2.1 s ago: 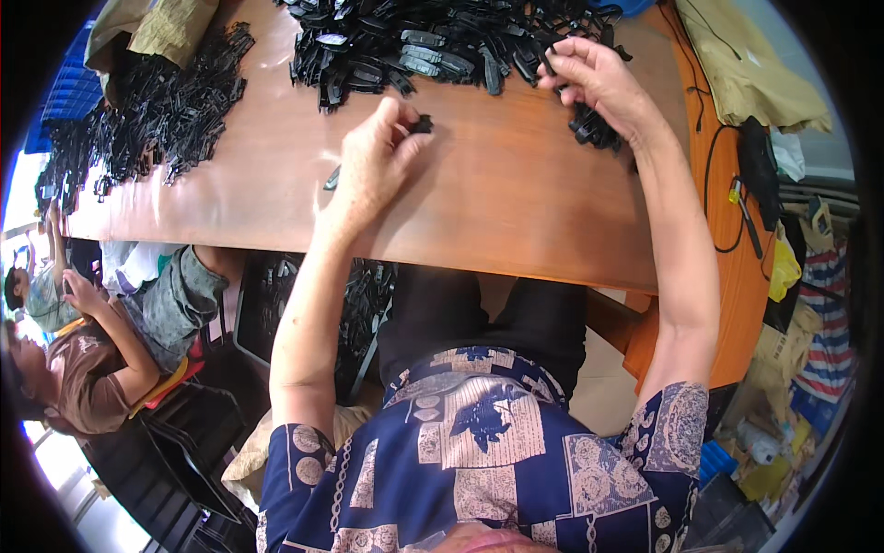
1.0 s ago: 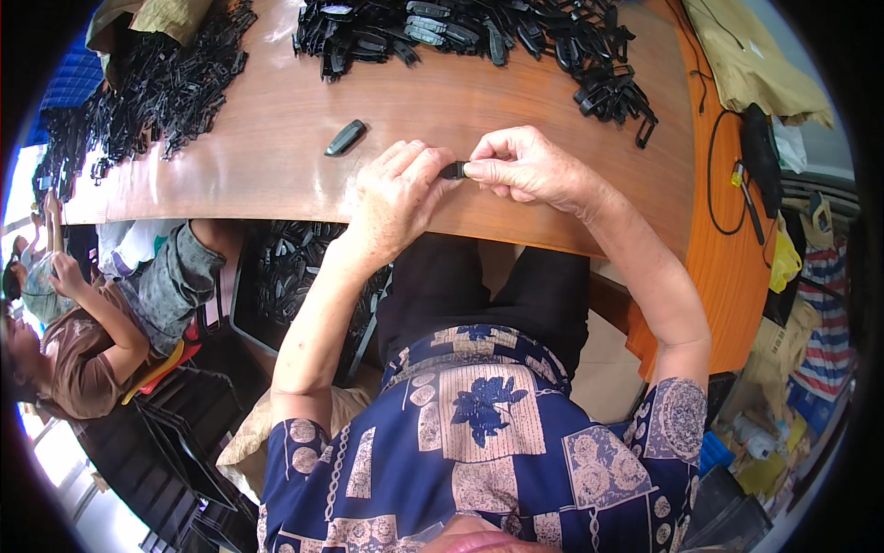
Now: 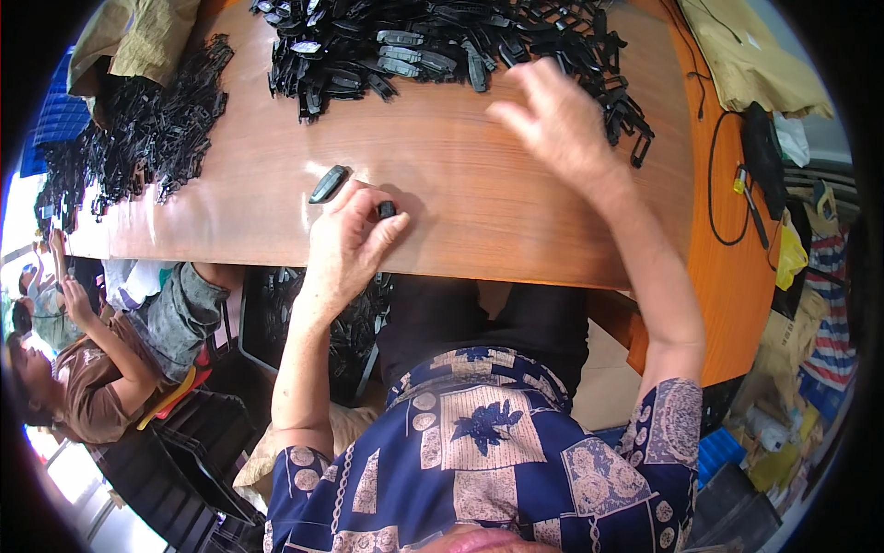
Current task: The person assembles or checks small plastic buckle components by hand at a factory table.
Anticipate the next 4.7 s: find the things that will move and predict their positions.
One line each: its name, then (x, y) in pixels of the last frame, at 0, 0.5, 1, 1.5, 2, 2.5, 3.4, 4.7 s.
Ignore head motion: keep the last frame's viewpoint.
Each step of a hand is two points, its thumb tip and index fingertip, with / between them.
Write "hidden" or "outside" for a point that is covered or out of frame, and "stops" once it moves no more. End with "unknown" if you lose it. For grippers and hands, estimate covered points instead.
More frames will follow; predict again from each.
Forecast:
black plastic buckle body: (387, 210) (406, 203) stops
black plastic buckle body: hidden hidden (332, 86) (369, 125) (468, 200) (477, 223) (459, 269) hidden
black plastic buckle frame: hidden hidden (539, 14) (538, 118) (521, 167) (513, 231) (468, 289) hidden
left hand: (405, 216)/(397, 201) (304, 108)/(293, 105) (325, 101)/(329, 70) (352, 125)/(370, 104) (475, 219)/(475, 193) (471, 243)/(473, 217) (450, 284)/(460, 257) (391, 104)/(362, 111)
right hand: (492, 116)/(510, 86) (535, 45)/(545, 37) (547, 19)/(540, 26) (538, 129)/(518, 95) (530, 171)/(508, 147) (516, 232)/(506, 219) (475, 270)/(419, 259) (564, 107)/(574, 84)

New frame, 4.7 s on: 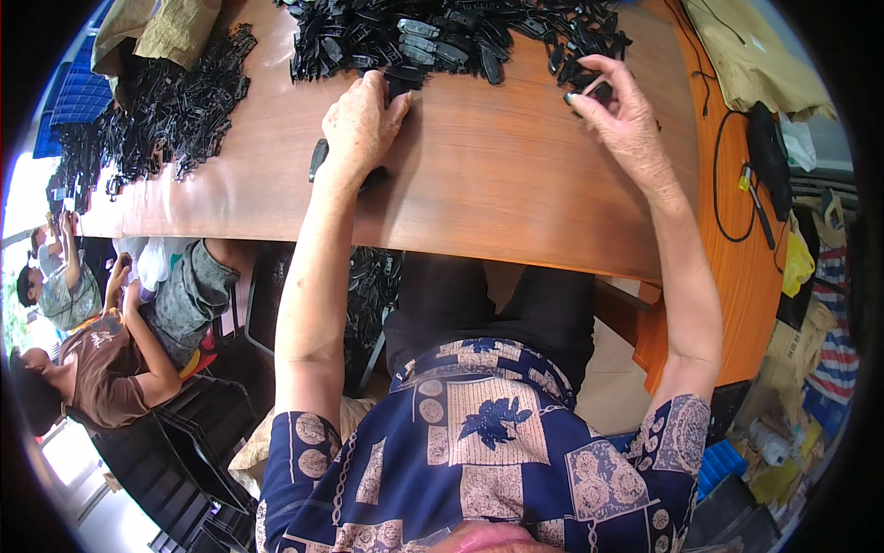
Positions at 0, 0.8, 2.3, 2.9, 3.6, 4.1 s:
black plastic buckle body: (396, 88) (479, 176) (459, 186) (407, 159) stops
black plastic buckle frame: (591, 90) (509, 183) (477, 194) hidden hidden hidden
black plastic buckle body: hidden (423, 83) (423, 83) (425, 85) (463, 127) (496, 191)
black plastic buckle frame: hidden hidden hidden (584, 93) (543, 116) (520, 196)
left hand: (409, 93)/(381, 99) (483, 197)/(483, 166) (469, 192)/(484, 181) (405, 106)/(410, 86) (471, 148)/(466, 106) (495, 209)/(501, 175)
right hand: (573, 98)/(582, 78) (522, 176)/(519, 171) (493, 190)/(454, 206) (594, 90)/(595, 77) (565, 116)/(547, 106) (527, 193)/(519, 184)

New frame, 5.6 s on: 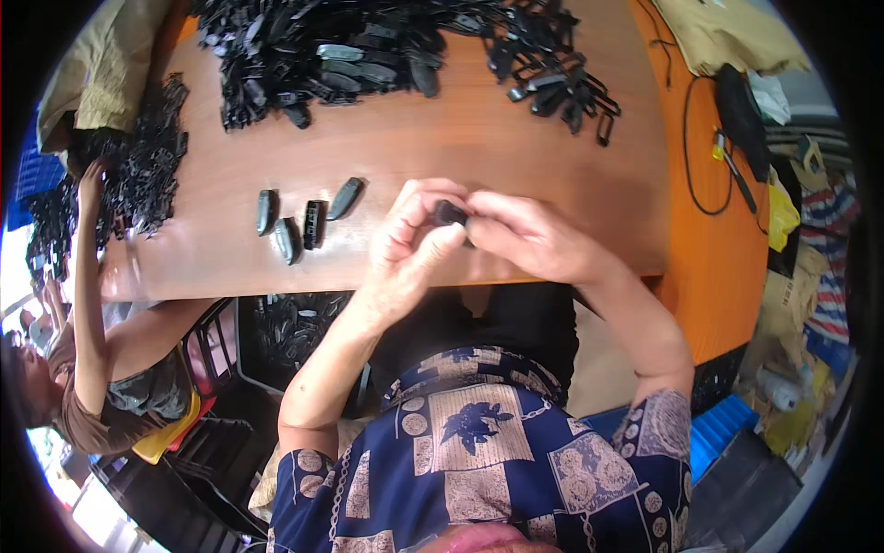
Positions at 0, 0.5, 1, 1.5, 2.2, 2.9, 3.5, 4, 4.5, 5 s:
black plastic buckle body: (447, 213) (413, 195) stops
black plastic buckle body: hidden (343, 87) (374, 85) (435, 189) (450, 224) (467, 226) (430, 225) stops
black plastic buckle frame: hidden (569, 83) (581, 95) (477, 217) (466, 240) (477, 254) hidden hidden hidden hidden
black plastic buckle body: hidden hidden hidden hidden hidden hidden hidden (321, 108) (427, 151) (444, 175)
black plastic buckle frame: hidden hidden hidden hidden hidden hidden (525, 118) (565, 76) (535, 79) (500, 171)
left hand: (461, 229)/(464, 211) (334, 94)/(338, 73) (372, 103)/(365, 88) (444, 226)/(433, 179) (446, 254)/(442, 224) (451, 240)/(462, 213) (344, 142)/(325, 134) (323, 123)/(322, 109) (439, 165)/(431, 127) (453, 195)/(450, 161)
right hand: (459, 235)/(448, 221) (575, 90)/(581, 88) (576, 54)/(575, 62) (481, 218)/(473, 202) (473, 243)/(477, 228) (493, 236)/(438, 259) (530, 128)/(536, 108) (559, 70)/(556, 66) (561, 76)/(557, 60) (532, 160)/(537, 151)

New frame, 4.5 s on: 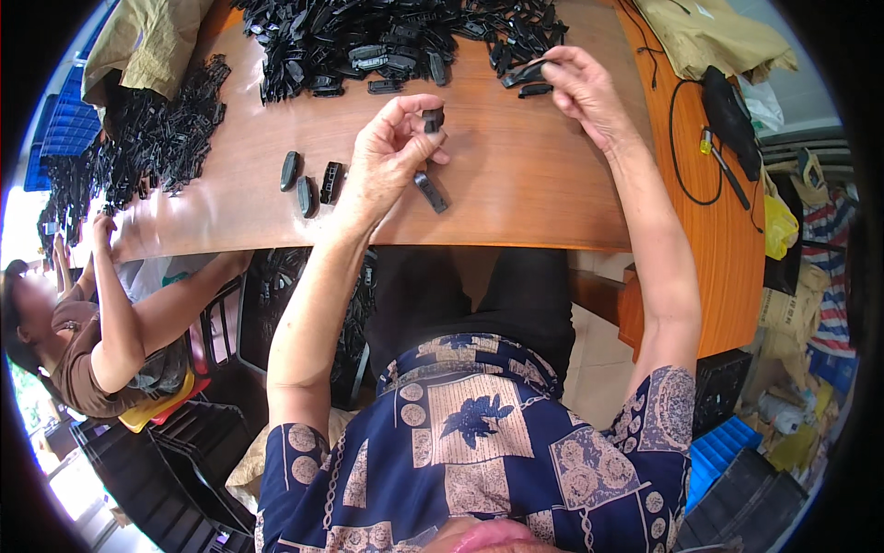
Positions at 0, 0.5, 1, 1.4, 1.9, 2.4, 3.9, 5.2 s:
black plastic buckle body: (432, 120) (446, 141) (449, 161) (447, 197) (433, 194) (431, 212) hidden (395, 154)
black plastic buckle frame: (526, 72) (490, 128) (471, 159) (465, 194) (446, 193) (444, 217) hidden hidden
black plastic buckle frame: hidden (475, 108) (475, 108) (475, 108) (475, 108) (475, 108) (480, 117) (473, 194)
black plastic buckle body: (385, 86) (385, 86) (385, 86) (385, 86) (385, 86) (385, 86) (445, 133) (458, 195)
left hand: (441, 129)/(437, 103) (453, 157)/(452, 131) (447, 180)/(447, 149) (442, 210)/(446, 180) (432, 213)/(431, 189) (432, 233)/(434, 205) (434, 151)/(444, 126) (457, 208)/(451, 179)
right hand: (548, 68)/(545, 57) (515, 118)/(519, 112) (479, 155)/(479, 144) (469, 193)/(477, 192) (449, 193)/(458, 194) (437, 207)/(436, 215) (493, 117)/(486, 106) (476, 185)/(481, 193)

